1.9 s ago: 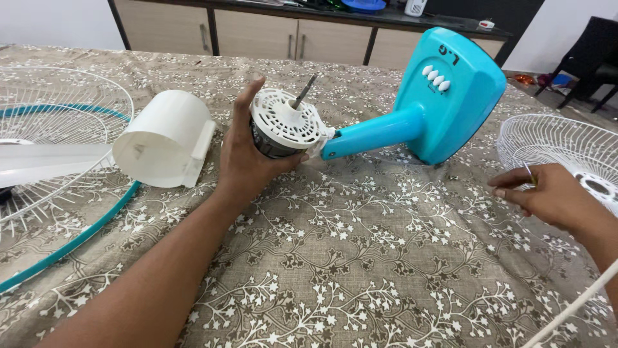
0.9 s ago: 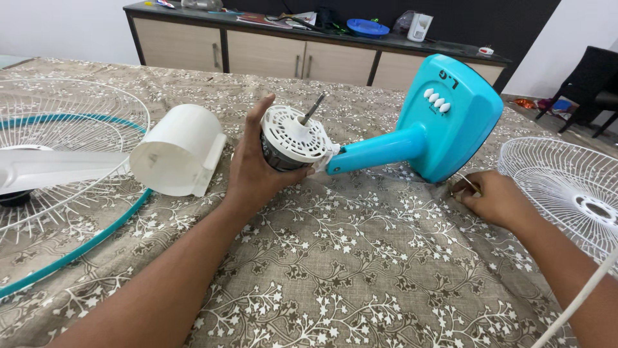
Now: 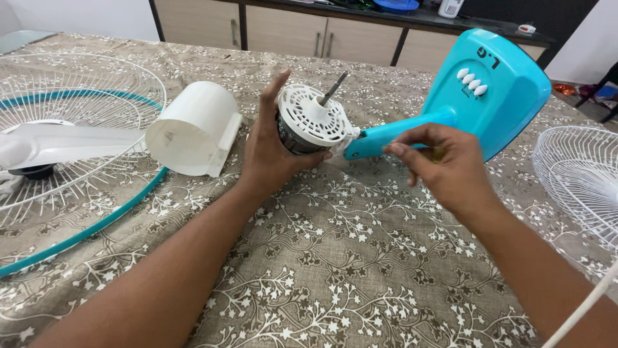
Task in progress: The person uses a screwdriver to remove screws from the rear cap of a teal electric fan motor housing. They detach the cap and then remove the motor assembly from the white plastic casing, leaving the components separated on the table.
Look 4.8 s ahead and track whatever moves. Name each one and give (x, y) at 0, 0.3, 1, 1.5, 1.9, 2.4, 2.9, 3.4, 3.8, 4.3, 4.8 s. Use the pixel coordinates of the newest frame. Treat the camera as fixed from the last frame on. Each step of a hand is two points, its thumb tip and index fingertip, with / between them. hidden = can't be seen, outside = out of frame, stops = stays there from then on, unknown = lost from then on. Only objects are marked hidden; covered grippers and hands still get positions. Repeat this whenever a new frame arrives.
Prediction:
teal table fan body with motor: (391, 135) (394, 135) (402, 132) (407, 132) (410, 131) (412, 131) (409, 126) (405, 128) (411, 126) stops
white perforated motor cap: (314, 114) (313, 117) (314, 117) (316, 116) (316, 117) (318, 119) (306, 100) (304, 99) (311, 97) stops
yellow-handled screwdriver: (435, 154) (415, 153) (369, 152) (366, 149) (373, 144) (374, 144) (365, 115) (354, 99) (363, 96) (359, 98) (362, 101)
left hand: (331, 158)/(284, 72) (331, 160)/(287, 77) (330, 155)/(296, 91) (328, 156)/(306, 102) (326, 158)/(304, 108) (339, 162)/(308, 95) (326, 119)/(295, 89) (326, 124)/(294, 91) (331, 124)/(298, 87) (333, 124)/(299, 87) (329, 119)/(298, 82)
right hand: (398, 150)/(397, 146) (343, 162)/(341, 147) (336, 149)/(342, 141) (334, 144)/(338, 136) (343, 140)/(346, 136) (349, 141)/(350, 137) (337, 112)/(338, 111) (320, 105)/(323, 100) (326, 107)/(325, 99) (327, 108)/(323, 98) (330, 111)/(325, 96)

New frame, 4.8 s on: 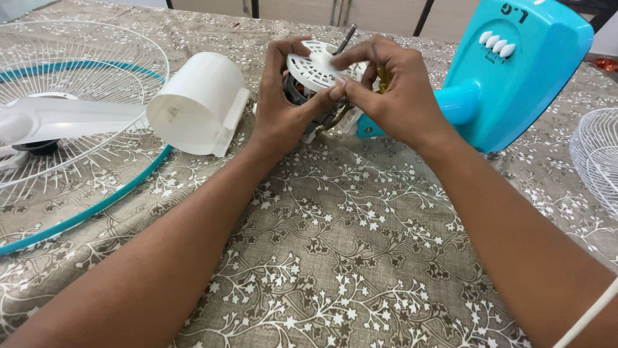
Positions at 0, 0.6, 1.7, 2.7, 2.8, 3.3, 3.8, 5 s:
teal table fan body with motor: (440, 106) (442, 108) (405, 120) (403, 114) (403, 115) (403, 121) (439, 108) (444, 108)
white perforated motor cap: (321, 68) (327, 74) (315, 63) (306, 64) (307, 66) (308, 68) (322, 77) (326, 92)
yellow-handled screwdriver: (381, 75) (381, 92) (372, 55) (354, 46) (358, 49) (359, 58) (365, 88) (383, 111)
left hand: (342, 97)/(307, 52) (342, 107)/(311, 49) (336, 114)/(263, 17) (333, 104)/(254, 22) (333, 104)/(254, 23) (334, 106)/(264, 19) (333, 116)/(314, 49) (342, 128)/(320, 90)
right hand: (344, 88)/(338, 69) (339, 101)/(339, 78) (335, 76)/(330, 62) (326, 69)/(326, 63) (327, 71)/(326, 63) (327, 78)/(323, 66) (331, 97)/(324, 78) (342, 131)/(331, 97)

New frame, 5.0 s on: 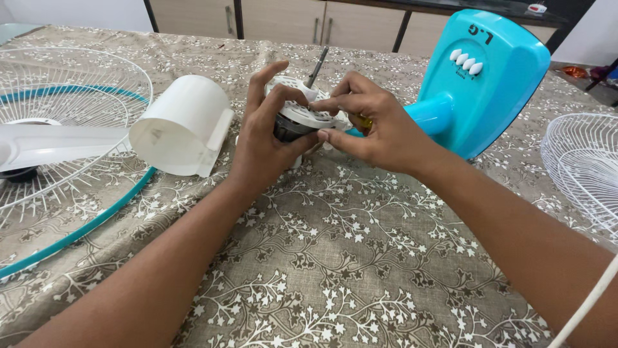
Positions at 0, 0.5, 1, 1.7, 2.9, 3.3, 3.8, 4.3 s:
teal table fan body with motor: (417, 116) (375, 139) (387, 129) (386, 127) (392, 128) (391, 128) (391, 128) (427, 117)
yellow-handled screwdriver: (361, 121) (370, 107) (364, 80) (343, 63) (344, 70) (351, 69) (358, 77) (349, 106)
right hand: (324, 141)/(311, 109) (360, 113)/(343, 83) (363, 89)/(353, 76) (344, 64)/(336, 58) (352, 65)/(351, 57) (351, 81)/(352, 60) (352, 73)/(360, 68) (317, 123)/(321, 110)

